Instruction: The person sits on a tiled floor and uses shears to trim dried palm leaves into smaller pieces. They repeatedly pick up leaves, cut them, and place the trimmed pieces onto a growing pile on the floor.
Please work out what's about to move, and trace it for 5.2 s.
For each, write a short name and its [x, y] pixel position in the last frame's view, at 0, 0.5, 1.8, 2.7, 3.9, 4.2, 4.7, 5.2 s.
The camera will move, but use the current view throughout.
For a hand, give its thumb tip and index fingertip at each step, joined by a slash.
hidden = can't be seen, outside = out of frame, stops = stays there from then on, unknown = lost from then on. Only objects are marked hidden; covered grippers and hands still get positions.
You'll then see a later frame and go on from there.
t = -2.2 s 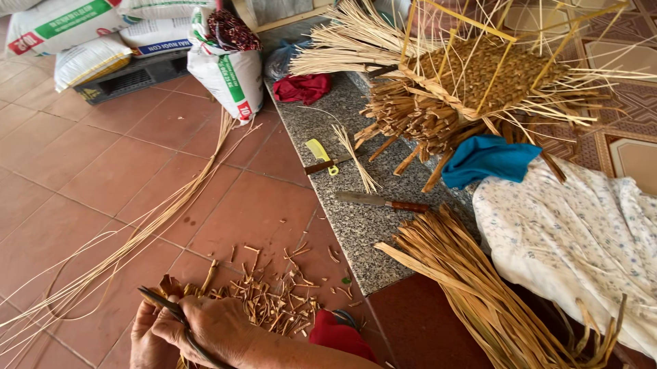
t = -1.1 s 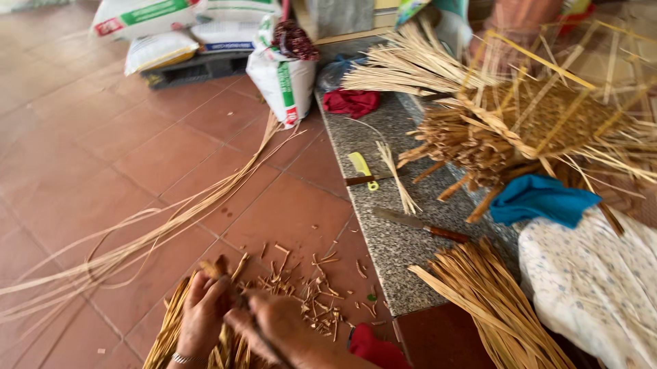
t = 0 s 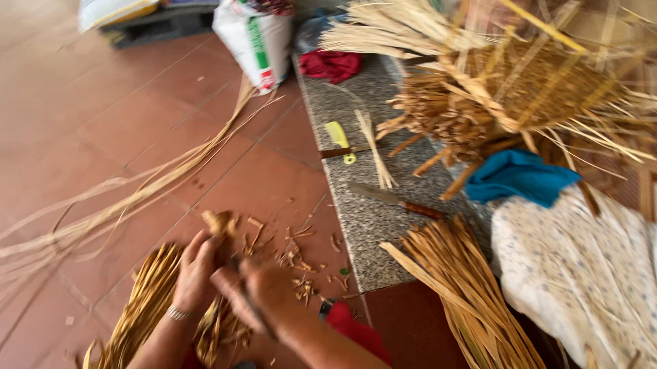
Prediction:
dark metal shears: [244, 288] [249, 261] [232, 257] [229, 253] [246, 238] [245, 235] [260, 222] [269, 242]
small bunch of dried leaves: [220, 234] [214, 237] [203, 256] [197, 255] [205, 248] [207, 258] [197, 261] [179, 260]
left hand: [215, 241]/[222, 240] [213, 234]/[218, 236] [205, 244]/[207, 248] [199, 240]/[201, 240] [209, 244]/[205, 231] [221, 253]/[218, 234] [206, 256]/[217, 254] [105, 250]/[115, 246]
right hand: [222, 273]/[239, 275] [239, 266]/[245, 262] [218, 255]/[236, 264] [215, 254]/[235, 263] [221, 242]/[227, 240] [224, 239]/[232, 243] [240, 217]/[244, 221] [252, 242]/[252, 252]

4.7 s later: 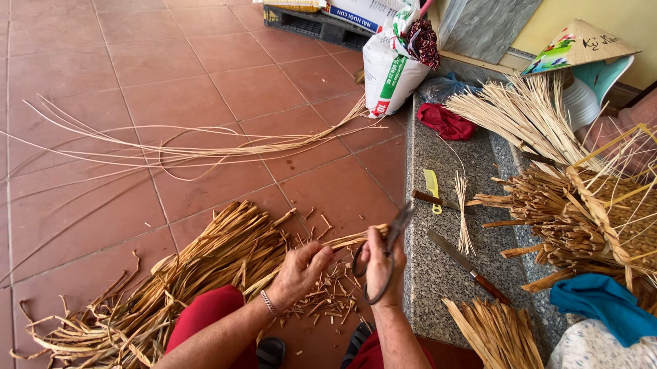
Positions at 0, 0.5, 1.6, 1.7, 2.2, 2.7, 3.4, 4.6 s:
dark metal shears: [388, 244] [388, 265] [394, 304] [384, 306] [358, 277] [365, 274] [375, 277] [366, 282]
small bunch of dried leaves: [318, 249] [300, 239] [296, 274] [297, 275] [322, 259] [323, 248] [318, 260] [296, 246]
left hand: [329, 249]/[329, 250] [239, 200]/[249, 201] [295, 215]/[308, 210] [304, 220]/[314, 215] [339, 245]/[343, 240] [337, 249]/[336, 248] [344, 270]/[336, 257] [304, 237]/[310, 231]
right hand: [375, 232]/[372, 236] [375, 258]/[366, 264] [380, 306]/[386, 307] [368, 304]/[378, 298] [351, 274]/[349, 285] [365, 272]/[350, 270] [369, 277]/[363, 268] [375, 276]/[350, 279]

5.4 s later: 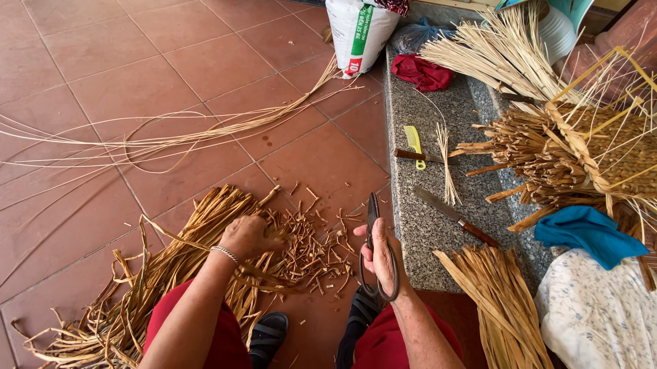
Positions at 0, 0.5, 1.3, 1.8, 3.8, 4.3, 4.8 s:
dark metal shears: [374, 234] [358, 238] [355, 233] [375, 230] hidden hidden [359, 210]
small bunch of dried leaves: [265, 251] [268, 212] [275, 209] [277, 199] outside hidden hidden
left hand: [280, 245]/[265, 239] [274, 205]/[280, 200] [271, 207]/[279, 206] [273, 198]/[280, 204] [297, 212]/[302, 203] [194, 245]/[194, 239] [249, 276]/[227, 259]
right hand: [383, 222]/[358, 235] [368, 228]/[341, 233] [367, 223]/[340, 226] [375, 221]/[358, 230] outside [547, 315]/[523, 300] [366, 209]/[349, 215]

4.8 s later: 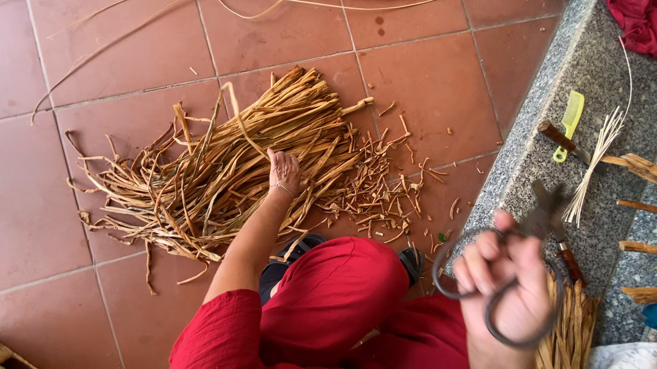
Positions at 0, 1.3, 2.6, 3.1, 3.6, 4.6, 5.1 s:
dark metal shears: [524, 241] [494, 229] [496, 230] [491, 222] [492, 218] [552, 205] [514, 199]
thick bunch of dried leaves: hidden hidden [283, 162] [280, 212] [296, 194] [427, 203] [423, 198]
left hand: [304, 186]/[288, 159] [314, 168]/[312, 160] [299, 139]/[298, 143] [308, 230]/[294, 215] [310, 201]/[308, 196] [459, 206]/[471, 184] [455, 189]/[457, 195]
right hand: [538, 249]/[501, 236] [498, 236]/[469, 215] [498, 237]/[470, 216] [491, 229]/[467, 209] [489, 225]/[467, 206] [512, 201]/[528, 188] [483, 195]/[488, 175]

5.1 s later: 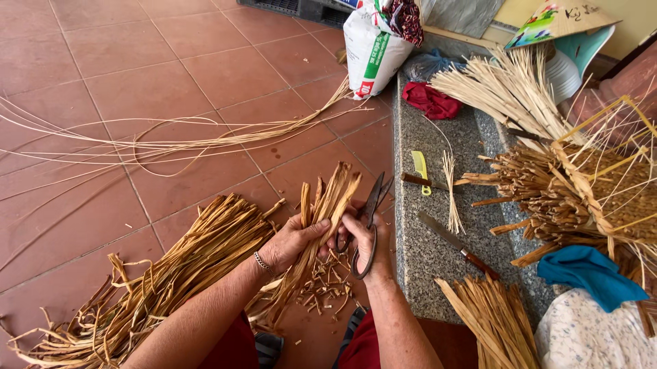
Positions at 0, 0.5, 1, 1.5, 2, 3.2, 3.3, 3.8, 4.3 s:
dark metal shears: [368, 215] [400, 210] [370, 212] [363, 218] [358, 219] [339, 233] [340, 233] [368, 225] [313, 243]
thick bunch of dried leaves: [313, 238] [315, 245] [317, 239] [319, 242] [318, 243] [293, 240] [293, 241] [284, 247] [250, 242]
left hand: [327, 222]/[335, 227] [333, 242]/[335, 247] [330, 224]/[337, 210] [331, 225]/[335, 217] [331, 225]/[335, 210] [313, 215]/[316, 220] [313, 216]/[315, 221] [314, 218]/[315, 211] [313, 235]/[304, 214]
right hand: [346, 219]/[348, 208] [381, 205]/[389, 199] [348, 215]/[354, 211] [343, 218]/[349, 215] [336, 221]/[342, 217] [338, 225]/[326, 227] [340, 228]/[327, 234] [369, 221]/[353, 217] [303, 261]/[310, 237]

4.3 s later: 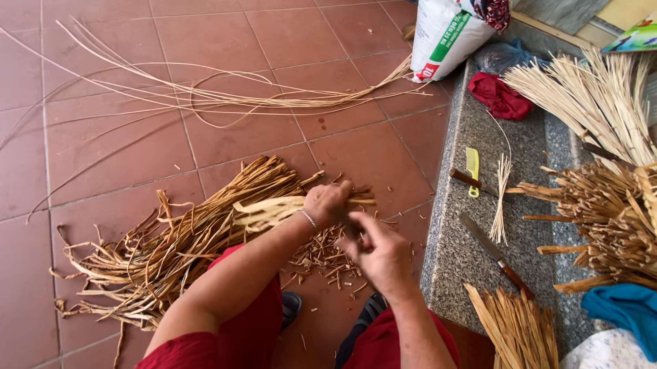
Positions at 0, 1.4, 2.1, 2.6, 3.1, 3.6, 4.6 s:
dark metal shears: [354, 225] [390, 220] [380, 225] [377, 225] [404, 220] [380, 225] [378, 226]
thick bunch of dried leaves: [287, 210] [329, 223] [330, 220] [328, 222] [325, 229] [329, 220] [333, 213]
left hand: [349, 216]/[344, 193] [366, 205]/[364, 199] [362, 195]/[363, 192] [363, 197]/[362, 198] [366, 207]/[369, 211] [361, 198]/[361, 191] [359, 196]/[362, 194]
right hand: [341, 241]/[352, 219] [385, 217]/[381, 209] [382, 217]/[363, 219] [380, 222]/[365, 230] [420, 214]/[387, 217] [381, 221]/[367, 225] [379, 224]/[369, 239]

